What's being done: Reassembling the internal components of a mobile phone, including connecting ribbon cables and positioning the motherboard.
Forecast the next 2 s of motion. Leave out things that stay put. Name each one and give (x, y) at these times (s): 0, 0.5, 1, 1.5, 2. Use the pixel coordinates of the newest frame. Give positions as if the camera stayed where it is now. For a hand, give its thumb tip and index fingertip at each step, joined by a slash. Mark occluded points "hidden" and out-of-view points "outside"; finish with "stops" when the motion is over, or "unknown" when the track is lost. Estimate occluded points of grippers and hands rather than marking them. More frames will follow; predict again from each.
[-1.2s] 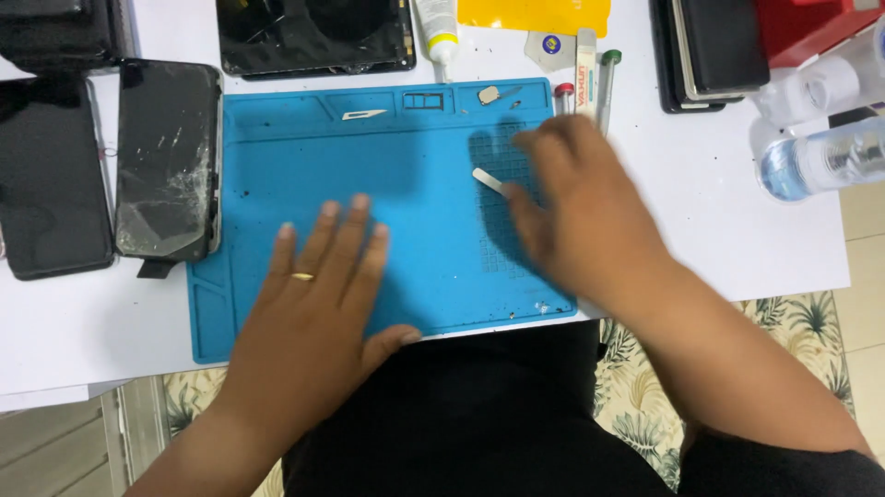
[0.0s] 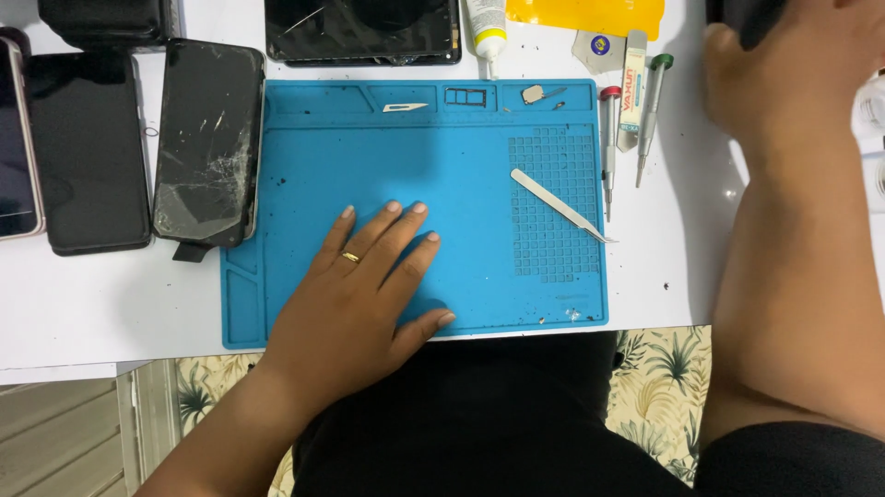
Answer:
black smartphone: (750, 17) (685, 31) (668, 32) (769, 16) (756, 17)
green-capped screwdriver: (650, 116) (639, 112) (626, 118) (676, 117) (676, 117)
left hand: (449, 317)/(435, 240) (448, 316)/(436, 242) (447, 316)/(435, 242) (448, 314)/(436, 243) (507, 293)/(501, 205)
right hand: (722, 31)/outside (658, 57)/outside (642, 66)/(696, 44) (747, 40)/outside (722, 46)/outside

